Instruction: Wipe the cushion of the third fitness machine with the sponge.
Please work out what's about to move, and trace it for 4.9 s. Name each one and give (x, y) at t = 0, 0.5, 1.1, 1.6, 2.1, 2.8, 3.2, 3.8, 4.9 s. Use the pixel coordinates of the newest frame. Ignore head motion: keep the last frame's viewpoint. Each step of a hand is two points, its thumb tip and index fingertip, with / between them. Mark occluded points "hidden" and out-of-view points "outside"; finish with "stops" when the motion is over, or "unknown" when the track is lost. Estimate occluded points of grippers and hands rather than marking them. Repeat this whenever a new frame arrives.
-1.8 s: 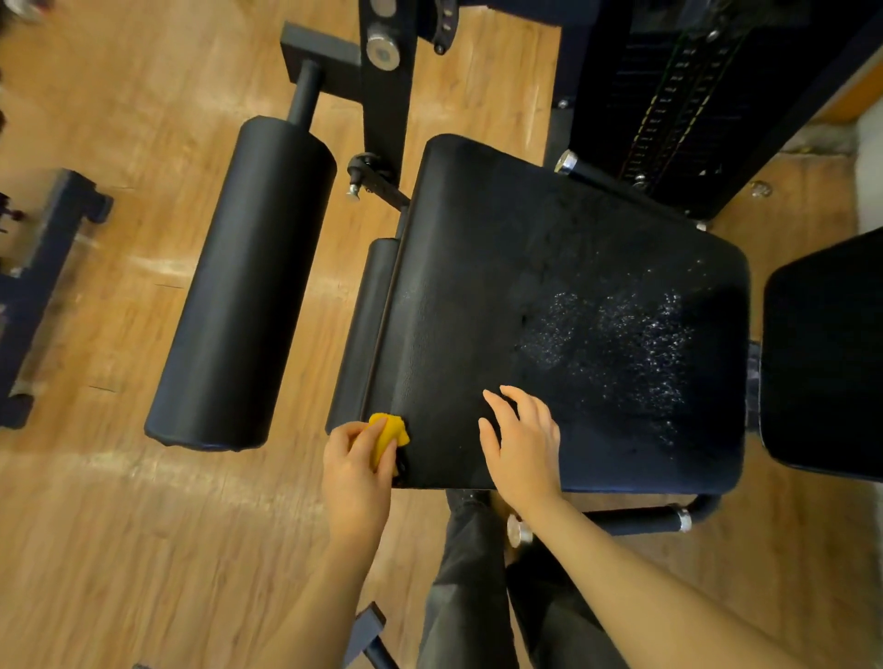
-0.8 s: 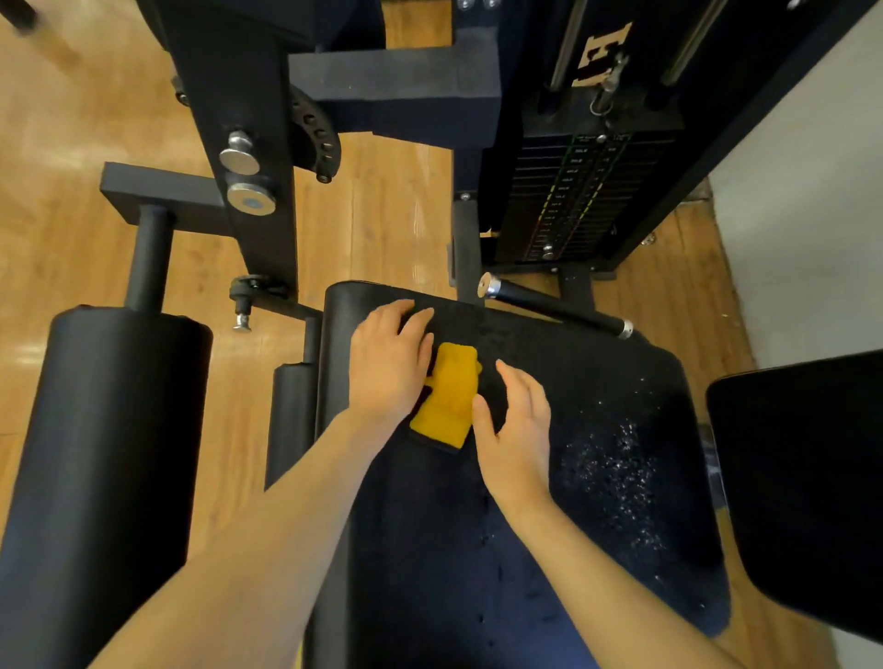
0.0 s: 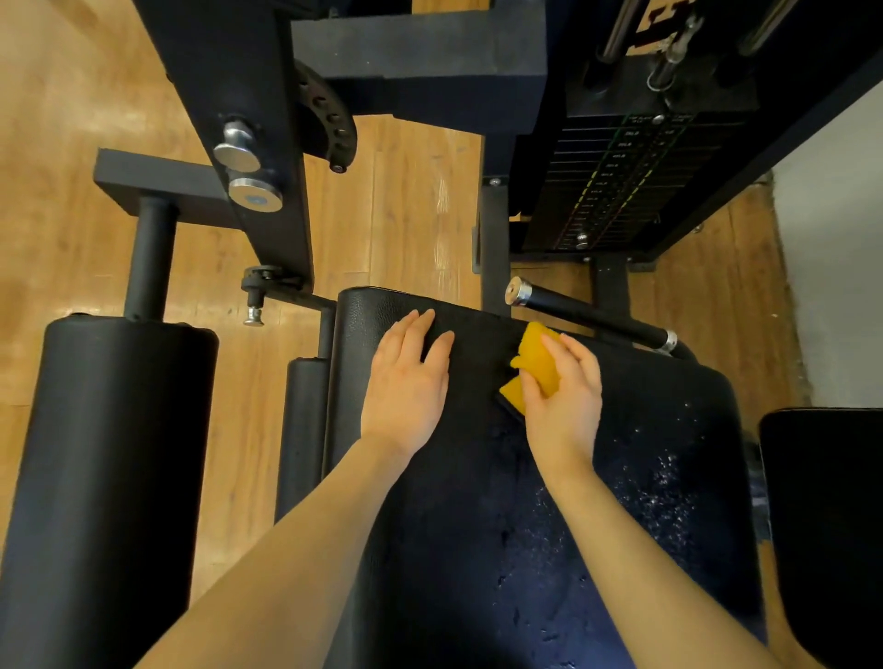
yellow sponge: (534, 367) (513, 374) (526, 370) (521, 440) (535, 356) (553, 380) (555, 402) (564, 361) (572, 427)
right hand: (524, 372)/(543, 331) (500, 369)/(509, 337) (517, 362)/(527, 333) (508, 446)/(516, 411) (534, 342)/(542, 314) (552, 371)/(558, 343) (548, 401)/(555, 371) (565, 349)/(568, 323) (568, 430)/(576, 397)

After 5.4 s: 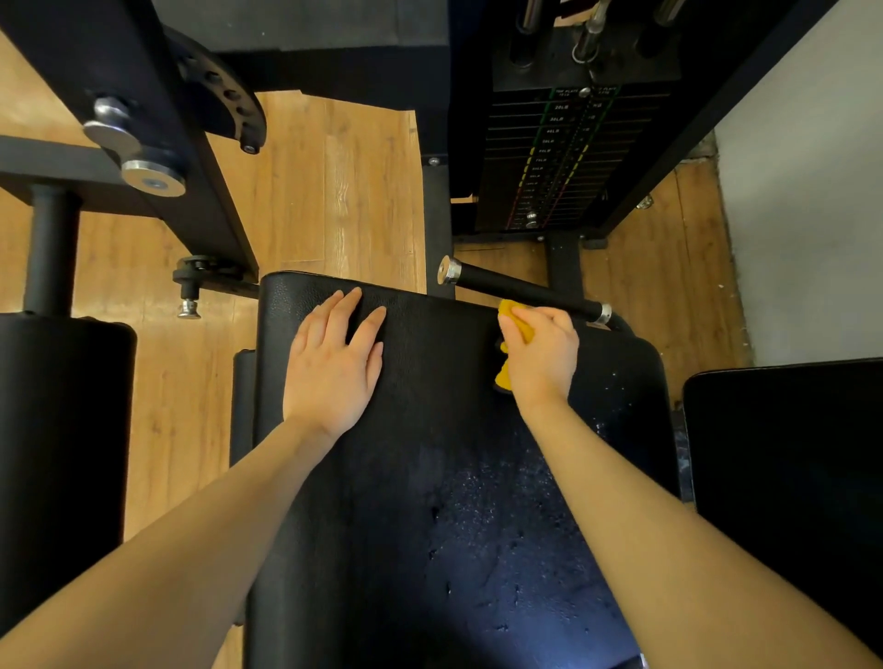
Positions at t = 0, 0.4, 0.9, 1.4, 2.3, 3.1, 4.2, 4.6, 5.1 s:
yellow sponge: (512, 341) (507, 419) (508, 417) (509, 438) (507, 474) (490, 476) (465, 566) (459, 449) (447, 548)
left hand: (373, 341)/(370, 309) (372, 340)/(370, 308) (377, 358)/(373, 323) (373, 456)/(367, 419) (374, 454)/(368, 417) stops
right hand: (506, 316)/(516, 306) (500, 414)/(504, 396) (503, 407)/(509, 389) (505, 429)/(514, 408) (503, 465)/(504, 443) (488, 465)/(491, 441) (460, 546)/(460, 522) (458, 433)/(458, 411) (444, 529)/(445, 504)

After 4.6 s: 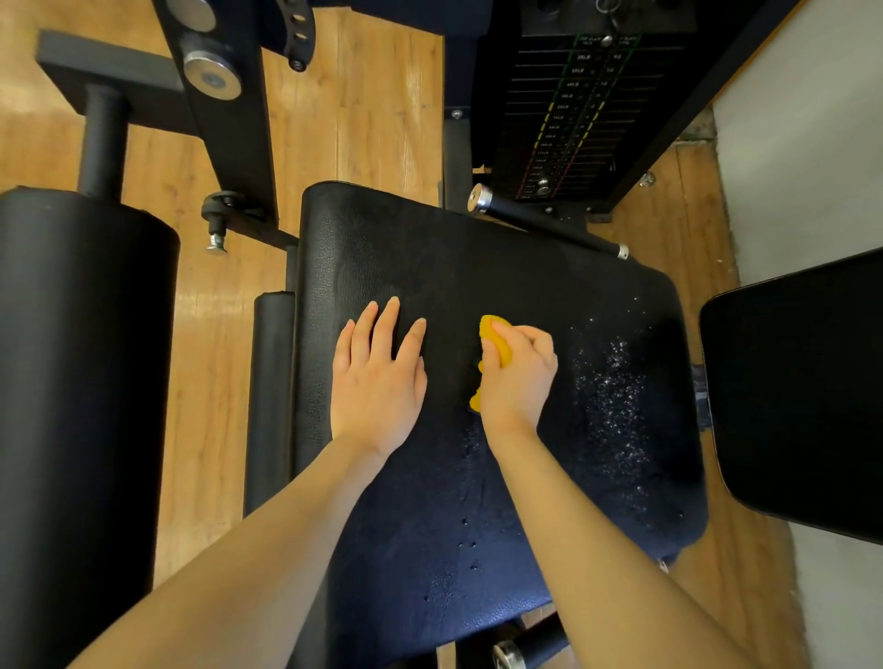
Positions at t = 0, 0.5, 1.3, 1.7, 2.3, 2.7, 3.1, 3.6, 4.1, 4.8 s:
yellow sponge: (493, 356) (483, 444) (472, 435) (462, 386) (490, 474) (478, 484) (482, 528) (502, 539) (509, 463) (527, 478)
left hand: (412, 355)/(412, 319) (413, 356)/(411, 319) (413, 356)/(411, 318) (411, 357)/(412, 319) (406, 380)/(405, 343) (410, 445)/(406, 400) stops
right hand: (493, 340)/(492, 320) (479, 428)/(481, 404) (465, 416)/(469, 387) (456, 371)/(455, 345) (484, 460)/(487, 430) (471, 476)/(470, 447) (474, 506)/(468, 486) (491, 533)/(493, 505) (504, 443)/(500, 425) (524, 459)/(520, 439)

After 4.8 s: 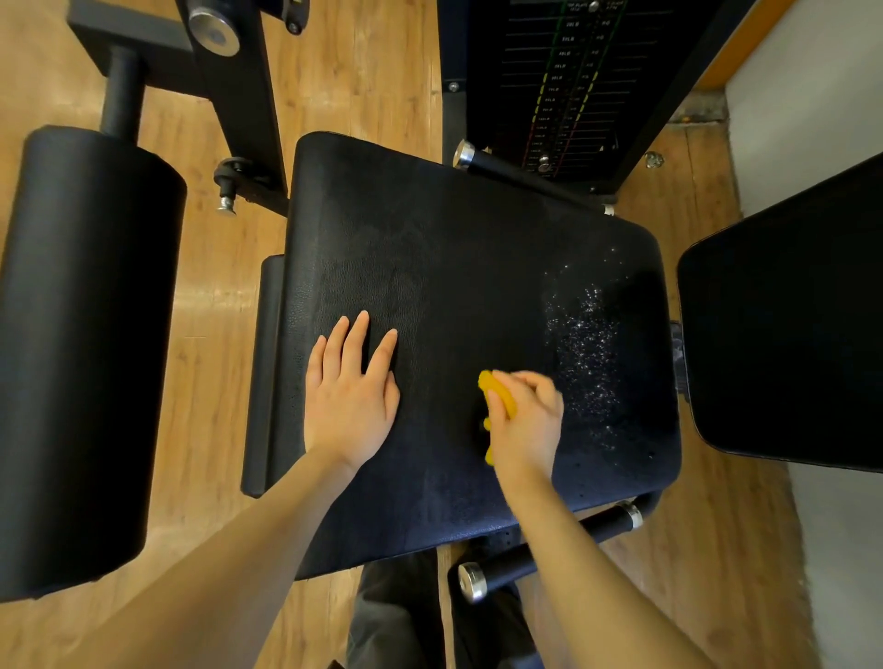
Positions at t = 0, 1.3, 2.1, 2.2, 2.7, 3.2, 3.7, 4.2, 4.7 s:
yellow sponge: (495, 410) (523, 451) (516, 484) (510, 515) (523, 468) (480, 551) (467, 507) (468, 476) (422, 571)
left hand: (383, 369)/(383, 330) (387, 368)/(382, 331) (386, 368)/(383, 331) (388, 368)/(383, 331) (384, 402)/(381, 357) stops
right hand: (493, 392)/(490, 373) (516, 442)/(518, 416) (513, 479)/(520, 455) (502, 510)/(511, 486) (524, 453)/(533, 433) (473, 541)/(487, 515) (459, 499)/(472, 476) (470, 461)/(481, 441) (414, 554)/(429, 527)

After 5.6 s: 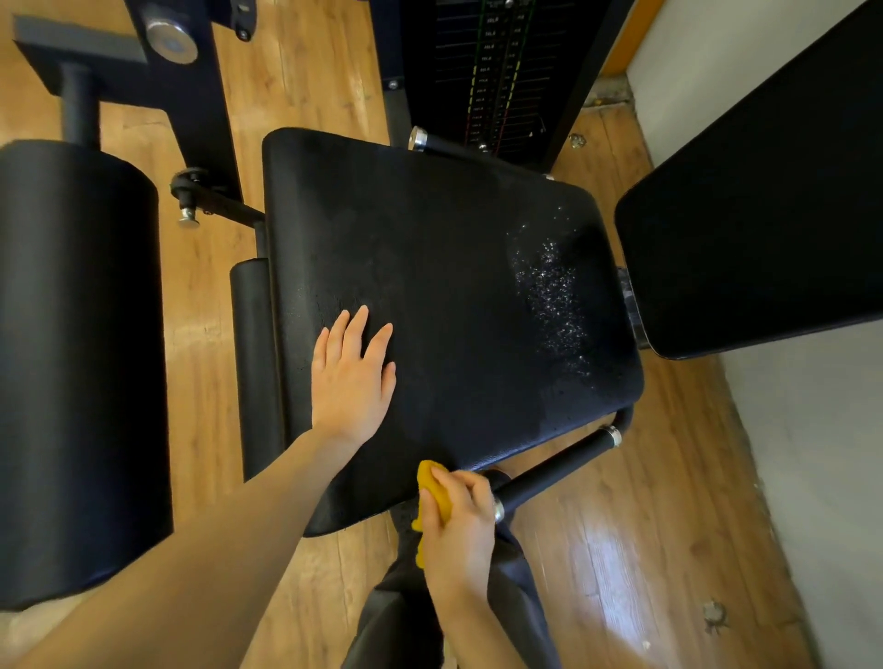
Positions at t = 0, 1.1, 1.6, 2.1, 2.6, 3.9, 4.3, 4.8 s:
yellow sponge: (432, 505) (503, 183) (493, 199) (498, 190) (507, 228) (525, 217) (534, 204) (541, 227)
left hand: (388, 360)/(383, 328) (450, 182)/(448, 160) stops
right hand: (423, 487)/(430, 459) (502, 163)/(506, 152) (485, 202)/(490, 183) (495, 176)/(498, 166) (500, 218)/(502, 203) (524, 219)/(521, 196) (532, 185)/(536, 175) (536, 223)/(541, 209)

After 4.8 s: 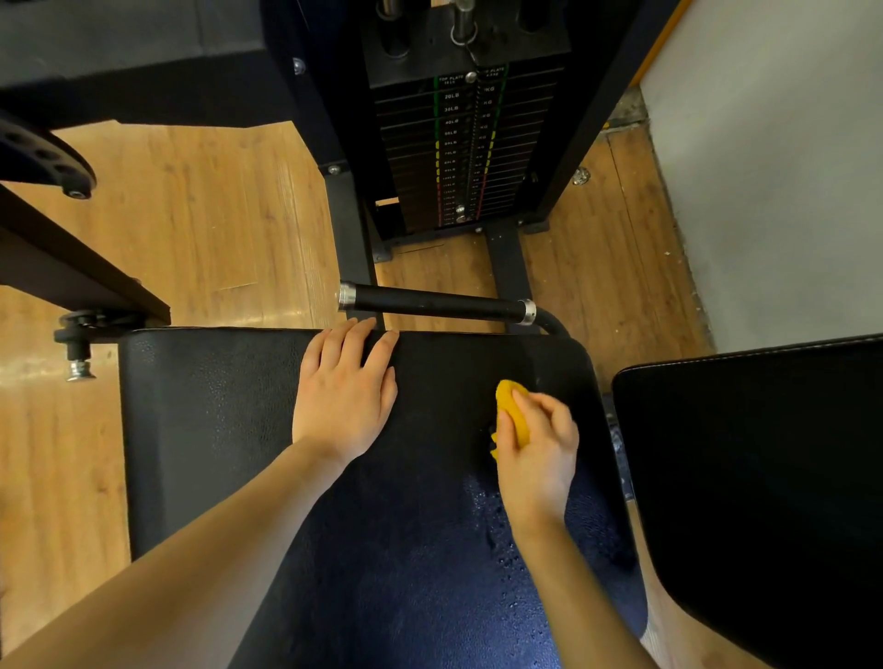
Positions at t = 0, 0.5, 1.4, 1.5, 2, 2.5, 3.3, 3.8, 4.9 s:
yellow sponge: (510, 421) (523, 357) (540, 388) (544, 421) (555, 350) (564, 453) (566, 431) (560, 390) (587, 516)
left hand: (386, 366)/(382, 332) (385, 366)/(382, 332) (386, 366)/(383, 332) (387, 365)/(382, 332) (386, 364)/(382, 332) (387, 365)/(381, 332) (388, 366)/(382, 332) (401, 444)/(397, 401) (403, 456)/(401, 412)
right hand: (504, 415)/(511, 391) (516, 347)/(524, 328) (538, 381)/(543, 358) (540, 415)/(544, 391) (559, 334)/(564, 318) (558, 447)/(562, 425) (564, 427)/(570, 406) (566, 379)/(567, 356) (588, 515)/(591, 490)

